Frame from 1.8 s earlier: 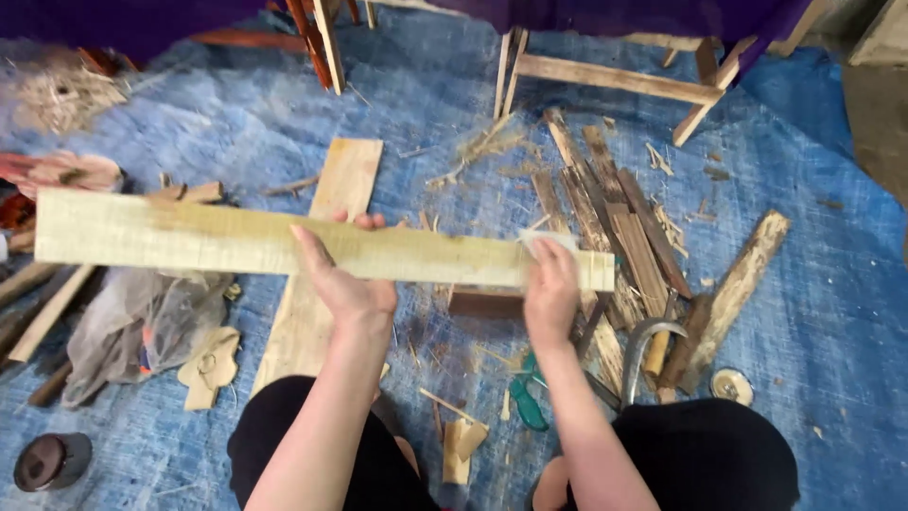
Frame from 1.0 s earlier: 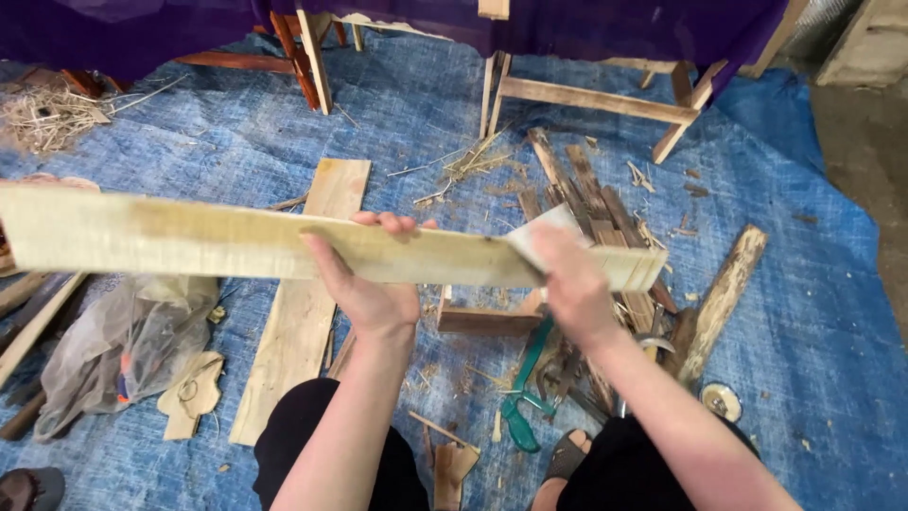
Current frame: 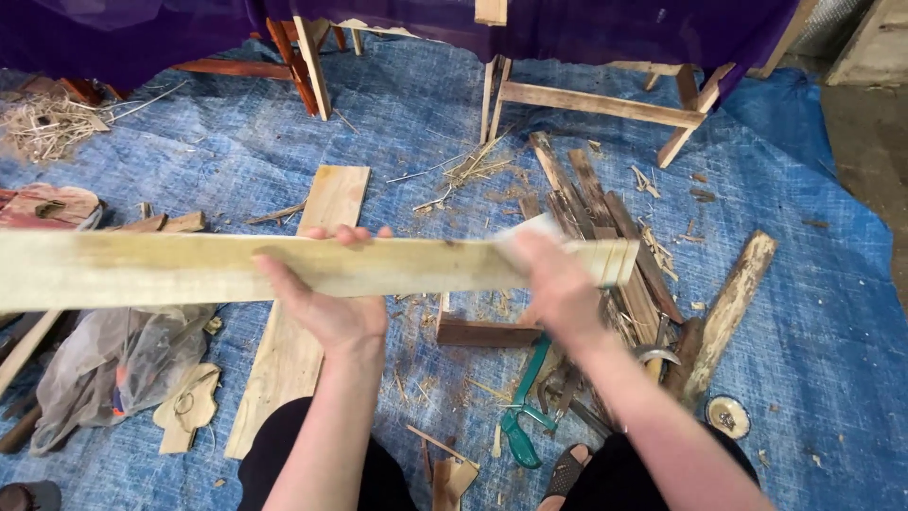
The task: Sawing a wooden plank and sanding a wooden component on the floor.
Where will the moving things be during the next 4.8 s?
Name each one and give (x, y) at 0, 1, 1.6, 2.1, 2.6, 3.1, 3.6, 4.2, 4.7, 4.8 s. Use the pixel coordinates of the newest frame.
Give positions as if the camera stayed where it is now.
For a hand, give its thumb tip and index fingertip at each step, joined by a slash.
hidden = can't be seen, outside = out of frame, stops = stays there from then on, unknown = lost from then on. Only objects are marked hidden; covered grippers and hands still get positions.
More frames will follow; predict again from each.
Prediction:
long pale tapered wooden plank: (312, 268) (318, 268) (300, 252) (292, 265) (301, 270) (308, 266) stops
reddish-brown sandpaper with white back: (526, 241) (548, 257) (472, 303) (506, 288) (504, 294) (479, 312) (508, 302) (485, 309) (531, 270) (525, 272)
left hand: (248, 263)/(316, 231) (254, 262)/(328, 232) (259, 269)/(325, 223) (184, 286)/(251, 235) (192, 286)/(256, 242) (227, 278)/(294, 239) (213, 276)/(277, 237) (221, 282)/(278, 243) (203, 290)/(273, 233) (212, 291)/(283, 234)
right hand: (520, 261)/(514, 238) (547, 268)/(541, 233) (467, 311)/(454, 269) (521, 289)/(493, 251) (522, 293)/(499, 254) (501, 304)/(470, 272) (525, 299)/(500, 265) (512, 305)/(483, 268) (519, 321)/(520, 236) (527, 285)/(522, 236)

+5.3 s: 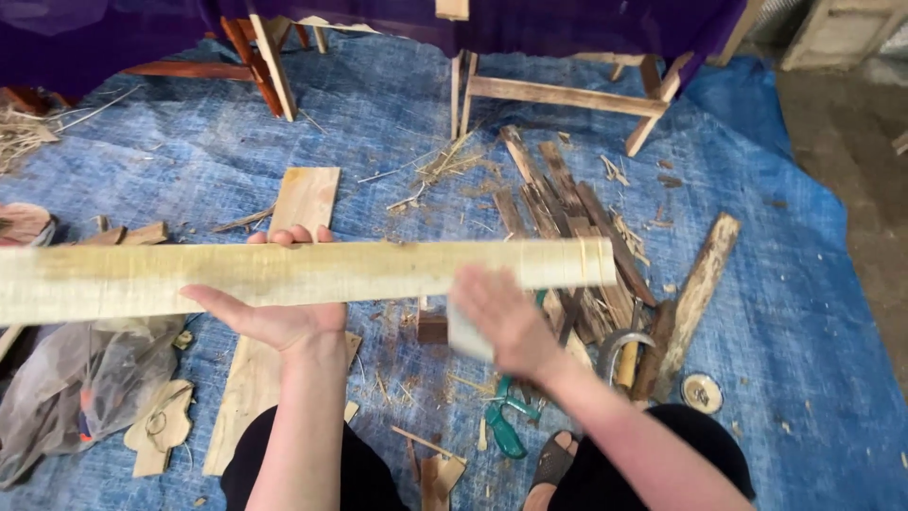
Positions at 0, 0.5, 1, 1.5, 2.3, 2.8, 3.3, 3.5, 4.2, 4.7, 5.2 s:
long pale tapered wooden plank: (298, 274) (300, 269) (444, 277) (429, 285) (423, 303) (422, 303) (411, 310) (413, 308) stops
reddish-brown sandpaper with white back: (470, 326) (502, 316) (539, 271) (497, 278) (463, 390) stops
green hacksaw: (504, 386) (504, 386) (504, 386) (504, 386) (504, 386) (515, 280) (551, 231) (598, 275) (524, 230) (514, 236) (515, 253)
left hand: (183, 292)/(254, 239) (186, 294)/(241, 242) (357, 275)/(377, 282) (435, 310)/(446, 263) (445, 324)/(459, 279) (427, 310)/(457, 279) (430, 307)/(447, 272) (433, 310)/(447, 271) (432, 318)/(444, 277) (475, 276)/(465, 284) (475, 275)/(465, 284)
right hand: (481, 326)/(450, 289) (493, 312)/(480, 324) (550, 260)/(542, 260) (505, 267)/(506, 273) (491, 428)/(514, 399) (495, 463)/(513, 441) (564, 410)/(564, 404) (603, 458)/(606, 435) (538, 433)/(535, 437) (531, 441)/(530, 446) (535, 459)/(537, 468)

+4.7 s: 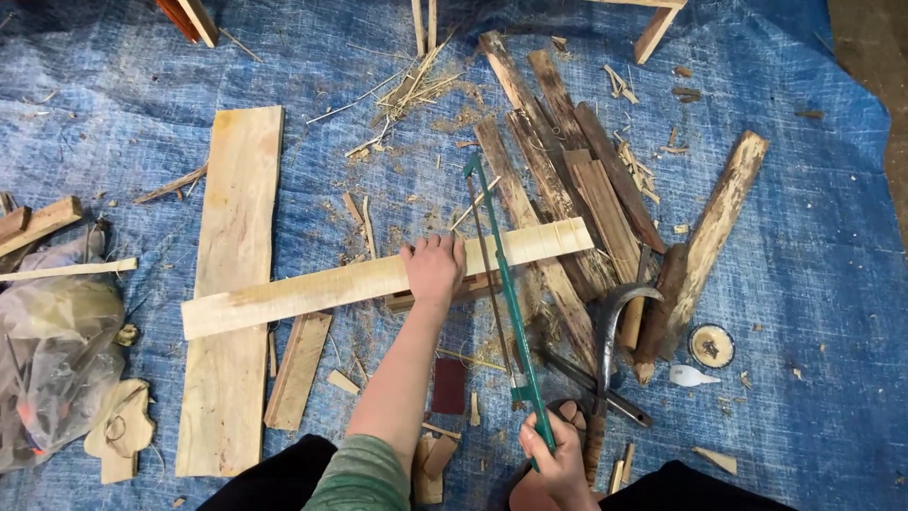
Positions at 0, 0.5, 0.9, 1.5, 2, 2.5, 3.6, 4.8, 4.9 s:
green hacksaw: (508, 301) (512, 309) (498, 304) (510, 304) (512, 289) (527, 297) (517, 278) (506, 289) (515, 268)
right hand: (527, 431)/(526, 438) (531, 448)/(533, 458) (517, 435)/(522, 449) (530, 429)/(520, 429) (538, 416)/(532, 428) (558, 418)/(551, 430) (534, 402)/(529, 418) (534, 417)/(532, 436) (545, 388)/(535, 390)

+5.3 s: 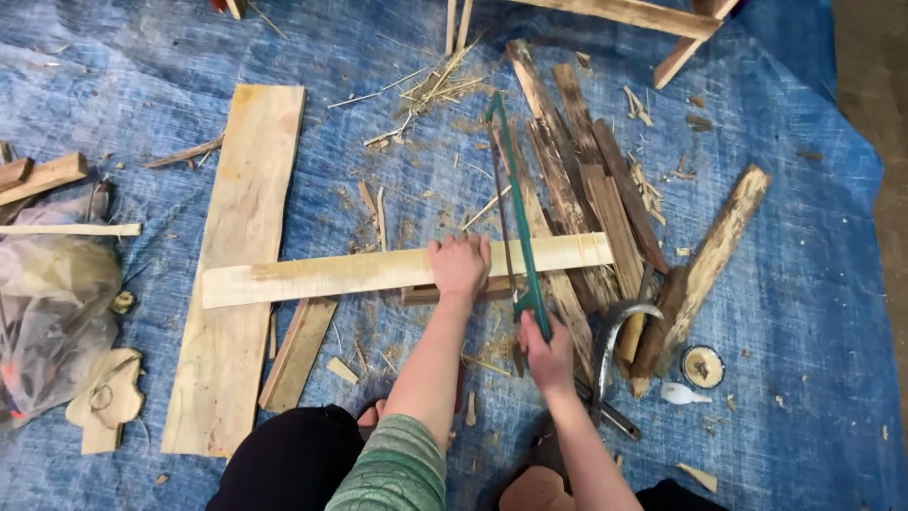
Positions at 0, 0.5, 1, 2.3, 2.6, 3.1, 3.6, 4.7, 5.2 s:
green hacksaw: (518, 213) (528, 318) (517, 213) (534, 320) (522, 218) (578, 338) (546, 313) (530, 229) (530, 274)
right hand: (525, 310)/(521, 342) (539, 448)/(529, 473) (517, 298)/(513, 328) (533, 461)/(529, 477) (520, 306)/(515, 336) (582, 490)/(579, 480) (549, 445)/(541, 446) (522, 326)/(513, 363) (529, 396)/(525, 410)

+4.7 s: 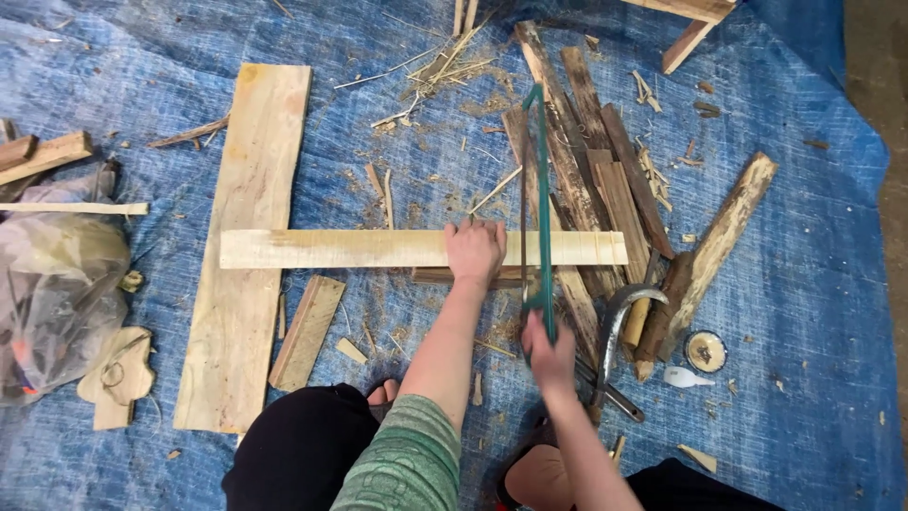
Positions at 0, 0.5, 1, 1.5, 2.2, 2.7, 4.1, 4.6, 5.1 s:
green hacksaw: (542, 216) (541, 261) (542, 292) (538, 274) (569, 301) (535, 298) (567, 297) (540, 297) (538, 311)
left hand: (502, 223)/(491, 231) (502, 218)/(490, 232) (499, 219)/(490, 231) (499, 217)/(488, 230) (497, 218)/(483, 226) (478, 215)/(478, 216) (456, 219)/(433, 224) (495, 225)/(478, 231) (490, 220)/(474, 237)
right hand: (533, 312)/(524, 349) (539, 382)/(535, 395) (537, 413)/(530, 432) (531, 405)/(524, 412) (556, 428)/(547, 432) (530, 419)/(525, 430) (553, 428)/(544, 432) (545, 428)/(536, 434) (543, 444)/(539, 457)

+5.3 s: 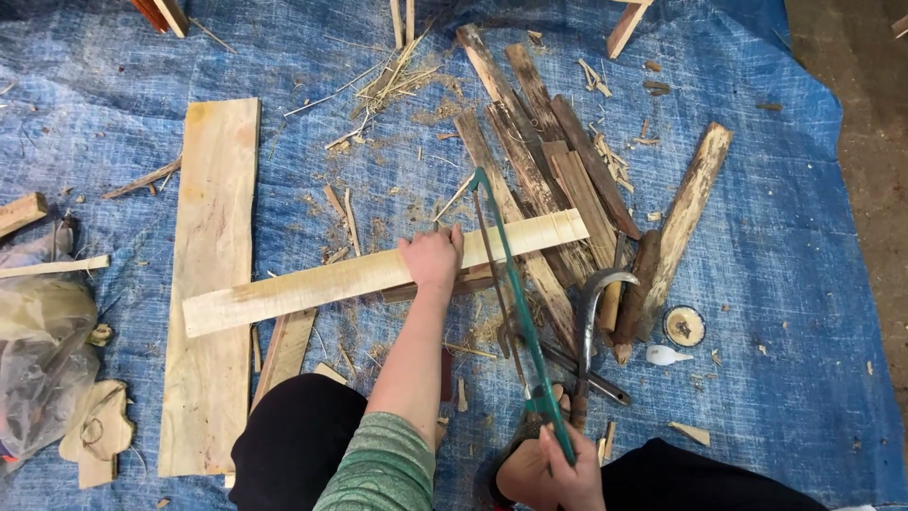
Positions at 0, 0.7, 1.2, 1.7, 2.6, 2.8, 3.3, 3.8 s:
green hacksaw: (516, 305) (504, 282) (499, 290) (507, 274) (503, 254) (497, 249) (504, 280) (507, 277)
right hand: (546, 437)/(540, 444) (525, 403)/(522, 416) (511, 410)/(514, 425) (526, 389)/(519, 395) (514, 366)/(508, 372) (507, 358)/(503, 366) (515, 397)/(508, 401) (524, 388)/(519, 393)

